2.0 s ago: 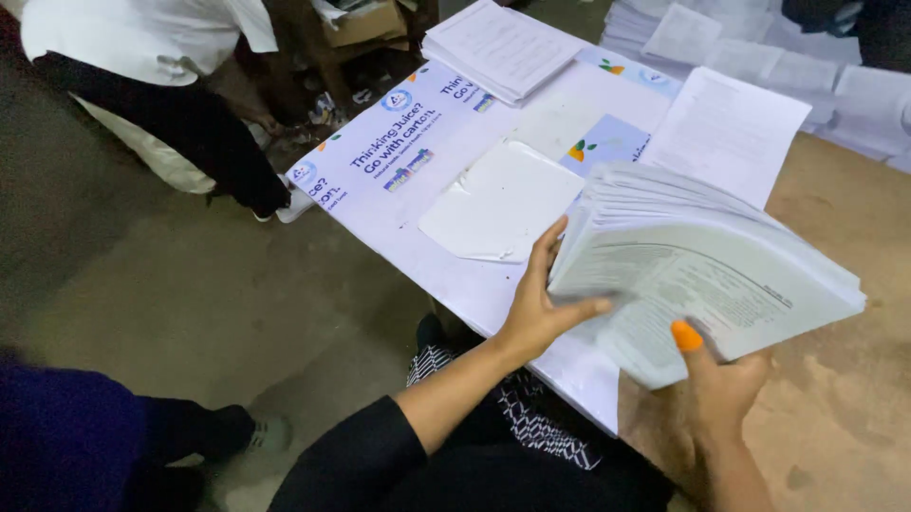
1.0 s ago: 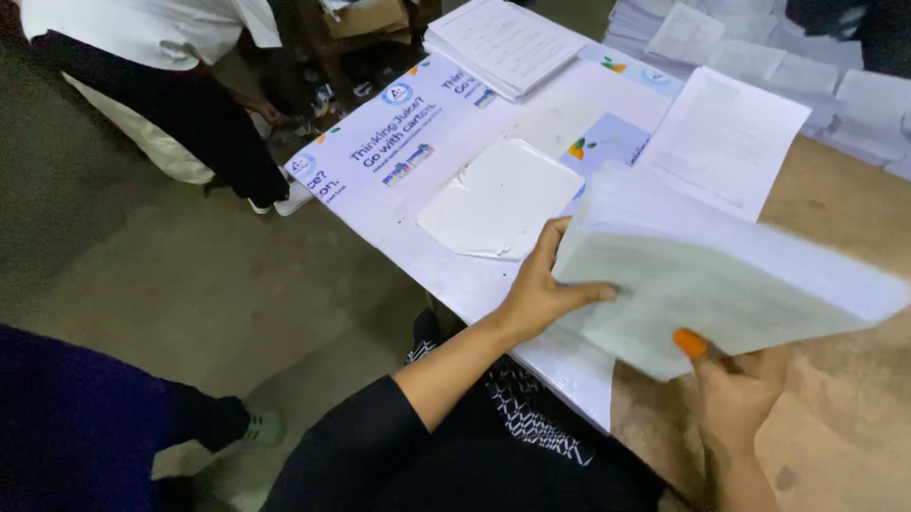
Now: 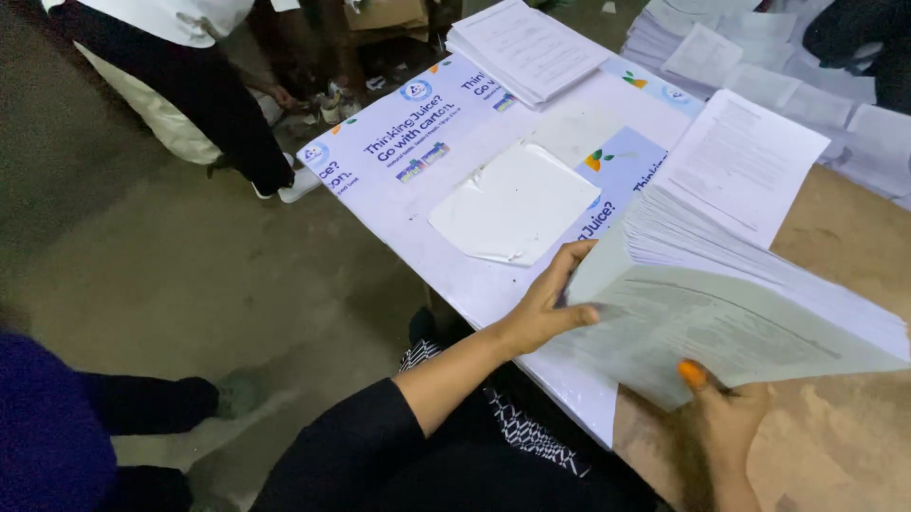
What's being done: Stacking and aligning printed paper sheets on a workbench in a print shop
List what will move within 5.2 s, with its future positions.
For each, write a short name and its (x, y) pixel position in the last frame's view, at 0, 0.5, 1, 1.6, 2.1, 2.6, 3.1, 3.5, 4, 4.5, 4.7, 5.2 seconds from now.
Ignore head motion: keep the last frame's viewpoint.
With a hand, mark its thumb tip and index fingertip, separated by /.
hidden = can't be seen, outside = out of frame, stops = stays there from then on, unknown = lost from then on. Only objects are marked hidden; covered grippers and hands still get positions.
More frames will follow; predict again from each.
thick stack of printed paper sheets: (719, 302) (714, 300) (717, 303) (659, 343) (654, 332) (658, 326) (657, 329) (668, 329) (661, 331) (669, 340) (659, 344) (655, 342)
left hand: (602, 310)/(601, 243) (651, 323)/(635, 276) (686, 330)/(676, 294) (671, 331)/(697, 328) (640, 384)/(685, 297) (668, 362)/(703, 318) (655, 355)/(696, 325) (667, 360)/(687, 325) (669, 365)/(679, 329) (663, 355)/(688, 327) (671, 364)/(696, 302) (691, 345)/(689, 348)
right hand: (684, 358)/(711, 342) (701, 363)/(714, 327) (688, 372)/(689, 338) (744, 413)/(834, 311) (746, 396)/(768, 345) (754, 400)/(748, 392) (719, 427)/(737, 402) (769, 427)/(771, 381) (762, 407)/(764, 390) (771, 403)/(784, 319) (763, 402)/(758, 324) (759, 373)/(759, 361)

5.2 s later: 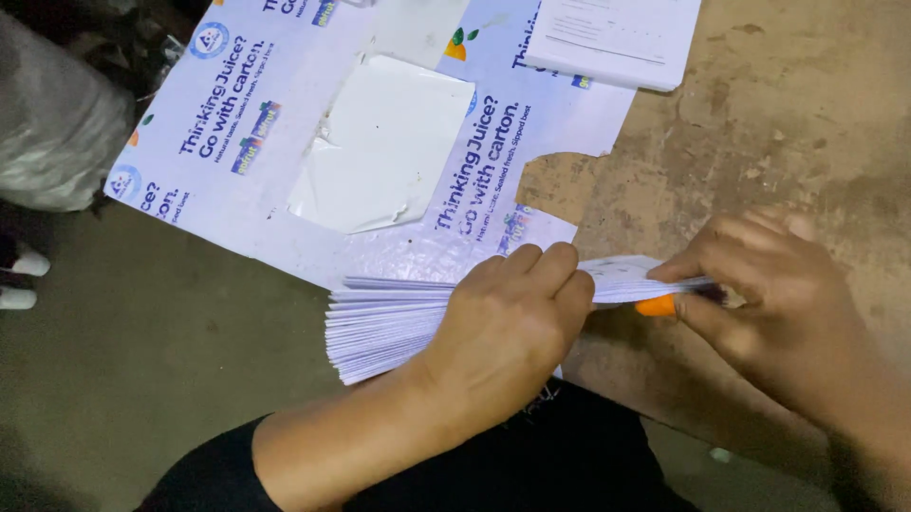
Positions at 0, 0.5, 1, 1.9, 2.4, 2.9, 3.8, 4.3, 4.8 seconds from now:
thick stack of printed paper sheets: (534, 302) (531, 307) (532, 298) (530, 268) (537, 275) (536, 278) (539, 280) (544, 277) (546, 286)
left hand: (570, 299)/(566, 306) (569, 296)/(565, 300) (456, 349)/(435, 255) (421, 281)/(382, 249) (537, 313)/(546, 226) (508, 296)/(570, 242) (510, 294)/(569, 236) (508, 291)/(570, 234) (508, 296)/(573, 242)
right hand: (662, 296)/(659, 281) (639, 303)/(617, 278) (664, 318)/(674, 248) (654, 278)/(682, 230) (643, 321)/(731, 220) (689, 304)/(713, 260) (681, 318)/(707, 284) (683, 325)/(707, 287) (751, 284)/(749, 272)

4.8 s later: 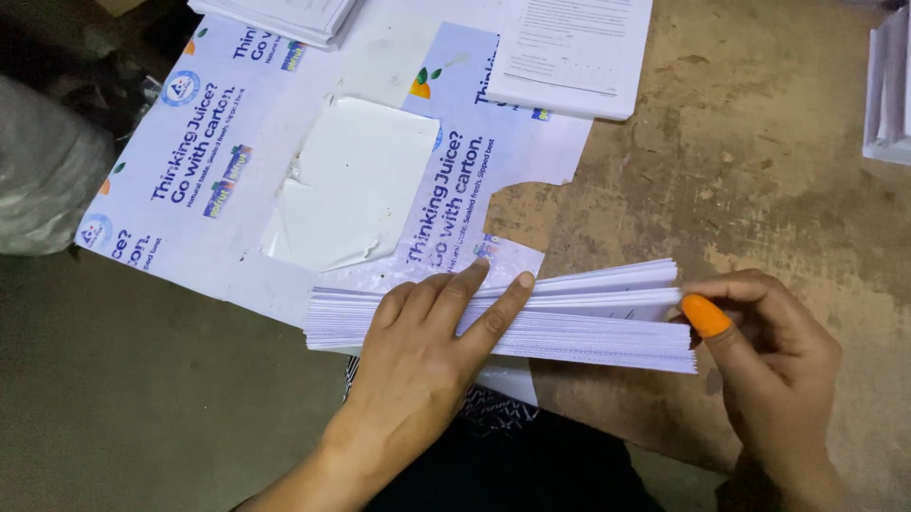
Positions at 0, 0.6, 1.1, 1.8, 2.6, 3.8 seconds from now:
thick stack of printed paper sheets: (505, 320) (507, 329) (505, 342) (503, 331) (501, 325) (501, 320)
left hand: (467, 333)/(523, 279) (468, 339)/(531, 295) (484, 356)/(543, 326) (496, 347)/(539, 315) (511, 339)/(540, 313) (546, 326)/(530, 302)
right hand: (698, 306)/(696, 295) (679, 320)/(661, 264) (666, 306)/(653, 264) (662, 310)/(648, 283) (615, 309)/(587, 283) (636, 312)/(626, 297)

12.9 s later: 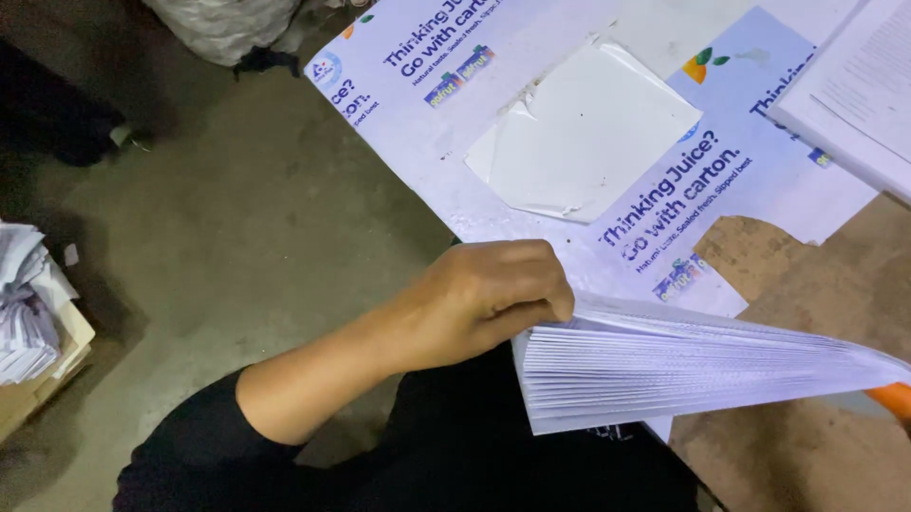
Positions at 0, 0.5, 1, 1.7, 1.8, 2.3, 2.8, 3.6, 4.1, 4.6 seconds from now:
thick stack of printed paper sheets: (712, 370) (711, 373) (733, 373) (789, 347) (774, 338) (745, 322) (764, 321) (795, 336) (763, 333) (785, 345)
left hand: (568, 311)/(562, 319) (570, 404)/(565, 329) (622, 474)/(592, 317) (631, 313)/(633, 290) (641, 293)/(637, 272) (650, 276)/(630, 248) (664, 287)/(643, 242) (742, 305)/(748, 304) (677, 290)/(666, 256) (659, 285)/(662, 253)

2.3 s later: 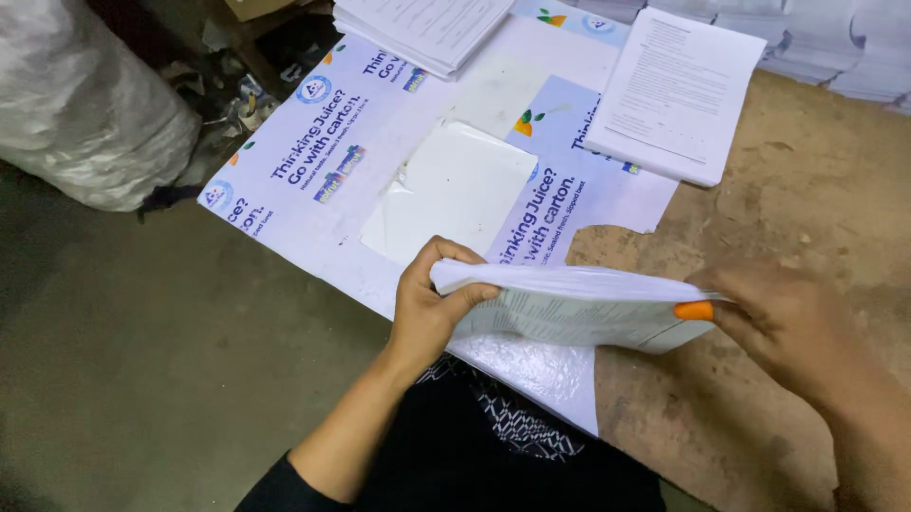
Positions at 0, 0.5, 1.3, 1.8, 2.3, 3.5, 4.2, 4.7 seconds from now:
thick stack of printed paper sheets: (584, 302) (590, 296) (612, 300) (590, 305) (604, 309) (613, 306) (628, 297) (628, 347)
left hand: (496, 287)/(476, 269) (509, 291)/(484, 262) (569, 288)/(574, 286) (514, 290)/(501, 268) (493, 290)/(491, 266) (514, 297)/(480, 258) (500, 280)/(490, 264) (557, 266)/(538, 254)
right hand: (706, 307)/(689, 291) (642, 330)/(650, 277) (624, 288)/(609, 274) (687, 317)/(681, 285) (713, 317)/(706, 286) (683, 318)/(731, 299) (675, 307)/(720, 286) (686, 317)/(782, 286)

